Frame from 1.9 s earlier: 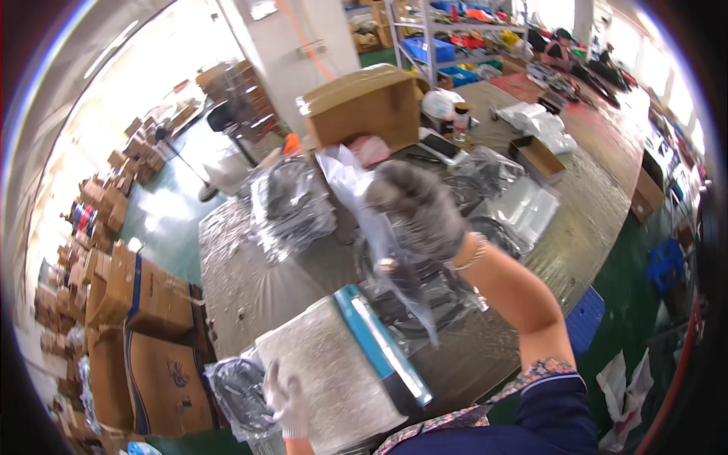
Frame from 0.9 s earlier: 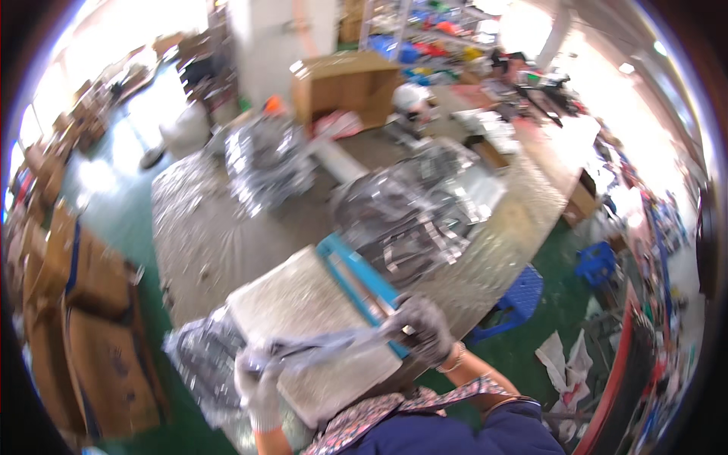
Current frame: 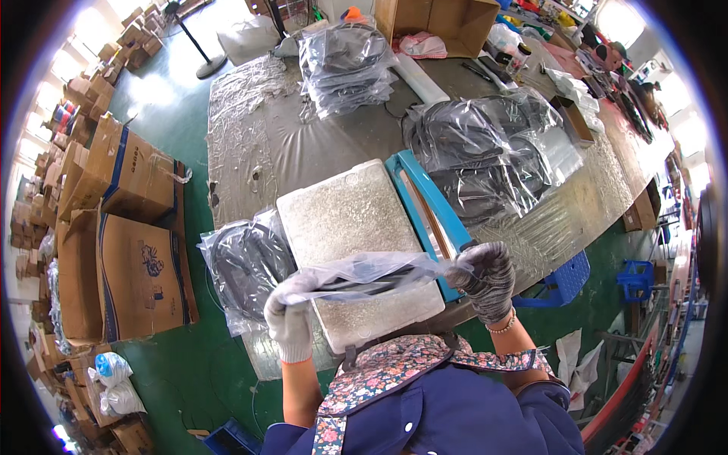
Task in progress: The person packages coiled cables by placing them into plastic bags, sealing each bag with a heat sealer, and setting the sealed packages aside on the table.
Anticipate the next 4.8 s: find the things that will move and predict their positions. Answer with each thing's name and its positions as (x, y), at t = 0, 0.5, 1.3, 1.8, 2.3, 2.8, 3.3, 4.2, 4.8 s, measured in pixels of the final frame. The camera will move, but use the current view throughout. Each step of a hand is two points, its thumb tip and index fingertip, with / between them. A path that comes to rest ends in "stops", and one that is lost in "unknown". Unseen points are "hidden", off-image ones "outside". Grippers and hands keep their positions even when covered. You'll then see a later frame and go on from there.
clear bag with coiled black cable: (370, 278) (365, 269) (387, 264) (388, 252) (384, 256) (387, 256) (388, 258) (384, 259) (377, 280)
left hand: (298, 299)/(299, 290) (382, 206)/(382, 204) (407, 195)/(400, 191) (355, 249)/(343, 223) (351, 253)/(342, 223) (352, 250)/(341, 220) (390, 236)/(364, 198) (390, 232)/(363, 197) (369, 264)/(357, 256)
right hand: (448, 274)/(467, 261) (427, 304)/(443, 296) (449, 281)/(451, 251) (445, 275)/(454, 245) (447, 276)/(454, 247) (445, 276)/(452, 246) (440, 274)/(448, 247) (513, 297)/(511, 277) (439, 327)/(433, 312)

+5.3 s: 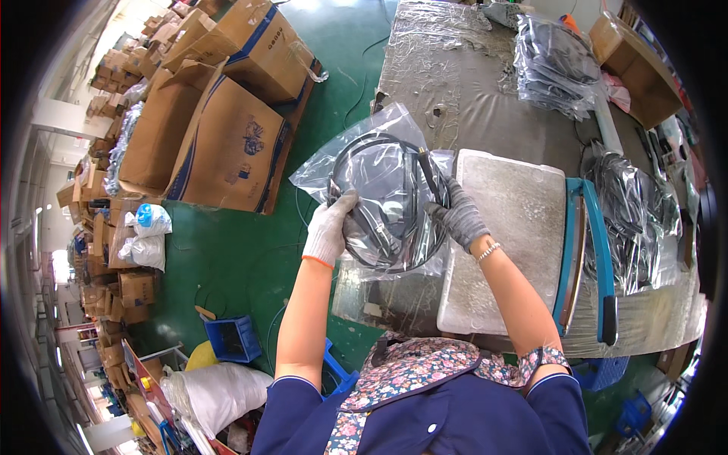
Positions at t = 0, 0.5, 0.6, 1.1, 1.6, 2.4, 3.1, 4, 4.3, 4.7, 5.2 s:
clear bag with coiled black cable: (614, 188) (614, 188) (614, 188) (614, 188) (614, 188) (614, 188) (614, 188) (659, 147) (603, 216) (520, 287) (498, 307)
left hand: (352, 195)/(354, 196) (371, 193)/(333, 166) (352, 201)/(326, 186) (385, 201)/(368, 190) (386, 200)/(358, 169) (373, 200)/(365, 167) (411, 220)/(389, 189) (471, 260)/(438, 226) (500, 230)/(472, 176) (474, 261)/(487, 248) (537, 275)/(530, 250)
right hand: (426, 208)/(444, 176) (398, 198)/(408, 159) (403, 201)/(424, 163) (424, 197)/(444, 167) (405, 199)/(412, 167) (383, 206)/(389, 178) (605, 317)/(596, 314) (669, 167)/(669, 158) (682, 216)/(675, 211) (586, 324)/(595, 317) (534, 396)/(546, 387)

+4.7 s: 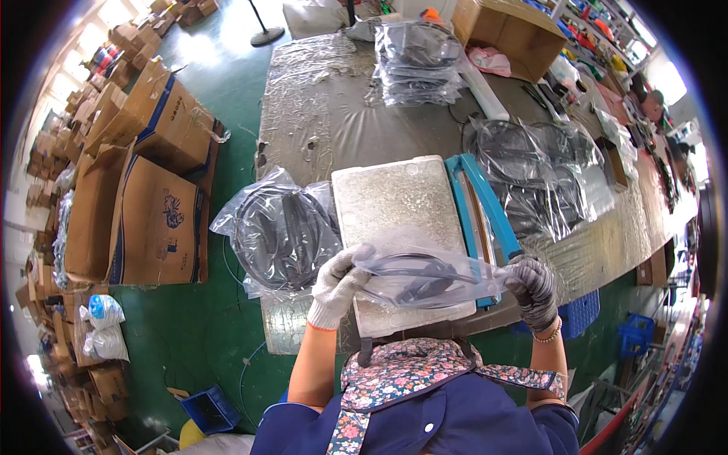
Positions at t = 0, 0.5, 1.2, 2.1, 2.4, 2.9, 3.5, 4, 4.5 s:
clear bag with coiled black cable: (419, 276) (392, 300) (417, 259) (421, 254) (421, 251) stops
left hand: (359, 269)/(367, 253) (337, 259)/(344, 240) (466, 194)/(455, 197) (412, 287)/(413, 253) (413, 276)/(410, 243) (411, 248)/(406, 220) (412, 243)/(405, 216) (410, 242)/(403, 214) (369, 333)/(343, 320)
right hand: (498, 285)/(504, 275) (472, 370)/(478, 358) (514, 280)/(510, 273) (483, 277)/(490, 252) (481, 275)/(492, 250) (482, 277)/(494, 252) (477, 276)/(492, 245) (473, 266)/(483, 227) (425, 192)/(418, 159)

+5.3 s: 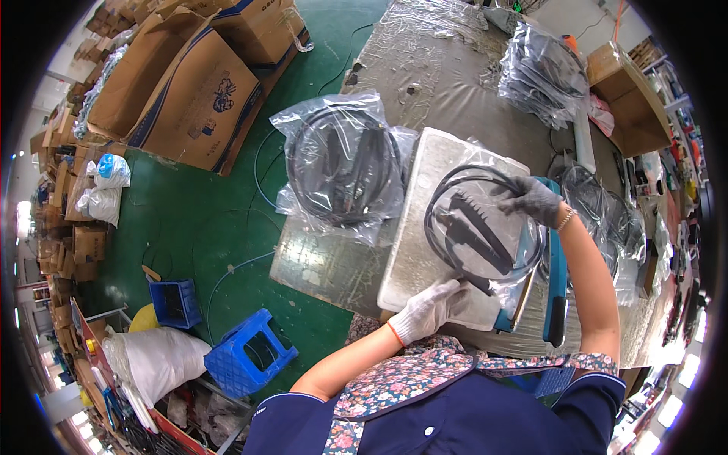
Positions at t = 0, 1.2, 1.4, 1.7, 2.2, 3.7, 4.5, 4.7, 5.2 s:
clear bag with coiled black cable: (480, 225) (346, 170) (348, 168) (346, 170) (347, 163) stops
clear bag with coiled black cable: (588, 205) (588, 205) (588, 205) (588, 205) (588, 205) (505, 257) (479, 246) (452, 250) (460, 258)
left hand: (452, 284)/(463, 278) (340, 170)/(340, 139) (336, 162)/(339, 133) (328, 157)/(329, 128) (344, 229)/(334, 200) (473, 191)/(483, 177) (517, 165)/(519, 155) (516, 214)/(512, 216) (531, 213)/(520, 211)
right hand: (499, 208)/(493, 194) (351, 173)/(353, 145) (345, 171)/(348, 142) (337, 160)/(344, 133) (534, 338)/(536, 335) (607, 293)/(615, 292) (493, 349)/(525, 342) (483, 318)/(495, 317) (571, 309)/(588, 281)

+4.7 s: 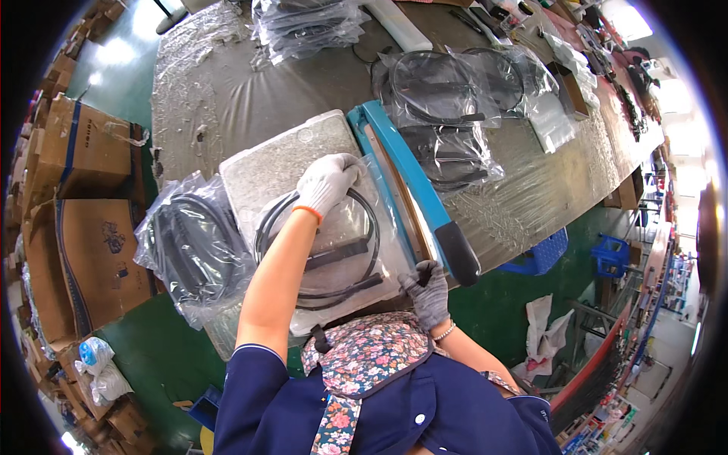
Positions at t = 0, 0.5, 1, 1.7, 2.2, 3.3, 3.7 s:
clear bag with coiled black cable: (322, 247) (346, 237) (353, 231) (347, 229) (354, 227) (290, 269) (174, 248)
teal heat sealer: (412, 184) (412, 184) (397, 178) (400, 181) (403, 179) (412, 188) (412, 188)
left hand: (355, 168)/(358, 169) (378, 148)/(371, 152) (345, 150)/(328, 130) (319, 235)/(316, 205) (322, 229)/(319, 200) (265, 290)/(260, 274) (159, 269)/(161, 267)
right hand: (402, 279)/(416, 269) (465, 237)/(474, 183) (422, 239)/(423, 211) (423, 235)/(424, 208) (425, 231)/(427, 205) (352, 281)/(372, 223) (217, 228)/(217, 180)

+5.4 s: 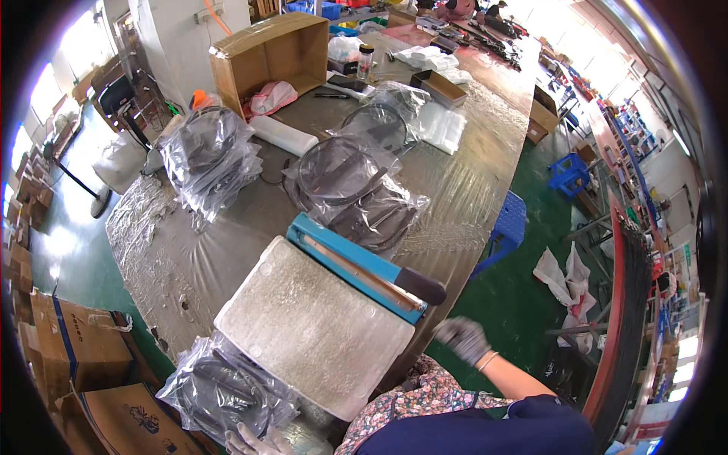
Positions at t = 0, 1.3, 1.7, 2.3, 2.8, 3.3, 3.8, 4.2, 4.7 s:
clear bag with coiled black cable: (339, 173) (341, 149) (329, 380) (341, 390) (334, 324) (337, 318) (332, 314) stops
left hand: (272, 426)/(239, 420) (312, 374)/(274, 368) (267, 380)/(276, 359) (247, 382)/(254, 371) (326, 246)/(318, 247) (320, 244)/(313, 250) (331, 313)/(300, 289) (330, 346)/(301, 324) (317, 322)/(286, 305)
right hand: (441, 329)/(437, 327) (318, 153)/(319, 141) (392, 315)/(390, 300) (437, 376)/(437, 366) (420, 293)/(415, 291) (405, 303)/(390, 275) (405, 294)/(392, 272) stops

